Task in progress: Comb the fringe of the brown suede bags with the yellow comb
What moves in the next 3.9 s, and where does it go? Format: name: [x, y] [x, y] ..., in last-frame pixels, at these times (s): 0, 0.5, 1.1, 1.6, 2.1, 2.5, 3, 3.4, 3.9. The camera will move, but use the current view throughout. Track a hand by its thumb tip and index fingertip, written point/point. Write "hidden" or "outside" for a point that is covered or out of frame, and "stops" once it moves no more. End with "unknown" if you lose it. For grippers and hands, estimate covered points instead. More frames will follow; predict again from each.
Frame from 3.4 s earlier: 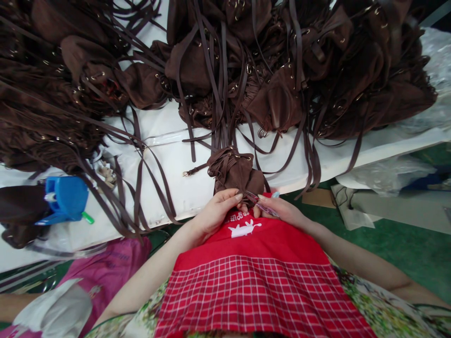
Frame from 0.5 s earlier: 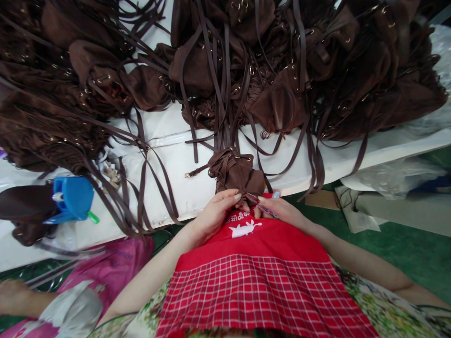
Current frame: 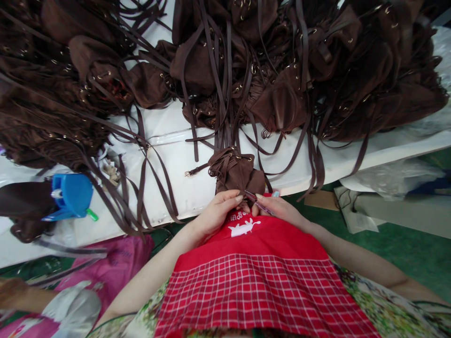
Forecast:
small purple thread snips: [259, 203] [260, 205] [260, 205] [262, 205] [260, 205] [262, 205] [265, 200] [272, 177] [269, 179]
left hand: [244, 198]/[248, 206] [245, 200]/[250, 207] [247, 203]/[251, 211] [247, 203]/[252, 210] [248, 204]/[252, 212] [250, 205]/[255, 215] [249, 204]/[259, 206] [246, 201]/[256, 198] [244, 203]/[256, 200]
right hand: [256, 194]/[254, 217] [257, 197]/[256, 219] [257, 198]/[257, 220] [259, 196]/[257, 221] [258, 197]/[258, 221] [258, 195]/[256, 218] [265, 191]/[262, 214] [275, 177]/[273, 180] [258, 189]/[259, 187]

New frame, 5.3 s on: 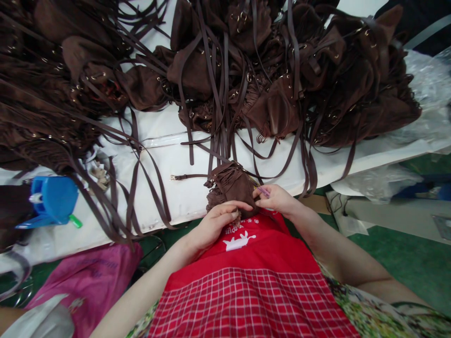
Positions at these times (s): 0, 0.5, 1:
right hand: [256, 204]/[253, 199] [250, 192]/[255, 197] [250, 191]/[253, 195]

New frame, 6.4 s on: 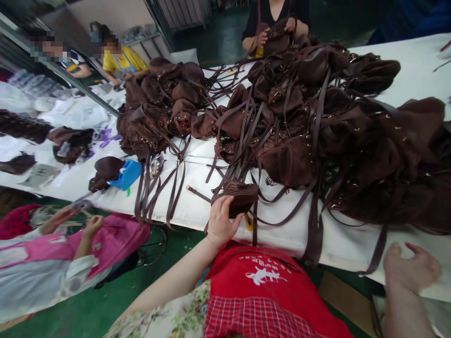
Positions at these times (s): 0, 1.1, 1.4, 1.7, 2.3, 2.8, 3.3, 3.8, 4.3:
brown suede fringed bag: [237, 198] [153, 260] [154, 295] [165, 314] [172, 306] [181, 298] [182, 296] [183, 294] [178, 284]
yellow comb: [248, 223] [236, 212] [211, 253] [175, 314] [201, 278] [205, 267] [193, 267] [193, 266] [185, 275]
left hand: [239, 213]/[233, 197] [134, 270]/[151, 270] [133, 311]/[149, 306] [150, 335]/[163, 327] [163, 337]/[177, 322] [181, 332]/[186, 315] [183, 328]/[188, 312] [184, 325]/[190, 310] [192, 299]/[193, 284]
right hand: [394, 244]/[403, 235] [243, 221]/[252, 215] unknown

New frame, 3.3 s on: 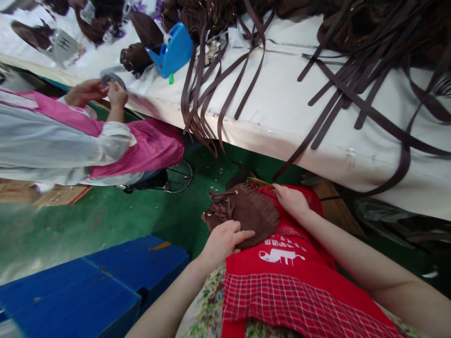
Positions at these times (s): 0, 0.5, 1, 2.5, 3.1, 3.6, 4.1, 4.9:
brown suede fringed bag: [243, 214] [245, 212] [242, 197] [238, 201] [229, 206] [230, 211] [230, 209] [233, 207]
yellow comb: [262, 184] [264, 183] [280, 176] [291, 170] [285, 177] [261, 195] [255, 201] [276, 187]
left hand: [247, 248]/[252, 234] [249, 246]/[256, 232] [266, 220]/[264, 203] [217, 203]/[213, 193] [215, 209]/[220, 202] [217, 213]/[224, 207] [217, 214]/[223, 207] [220, 212]/[227, 206]
right hand: [279, 194]/[275, 188] [276, 193]/[273, 191] [270, 196]/[272, 197] [289, 189]/[284, 188] [284, 195]/[280, 189] [273, 206]/[267, 197] [267, 215]/[259, 207] [283, 203]/[279, 197]

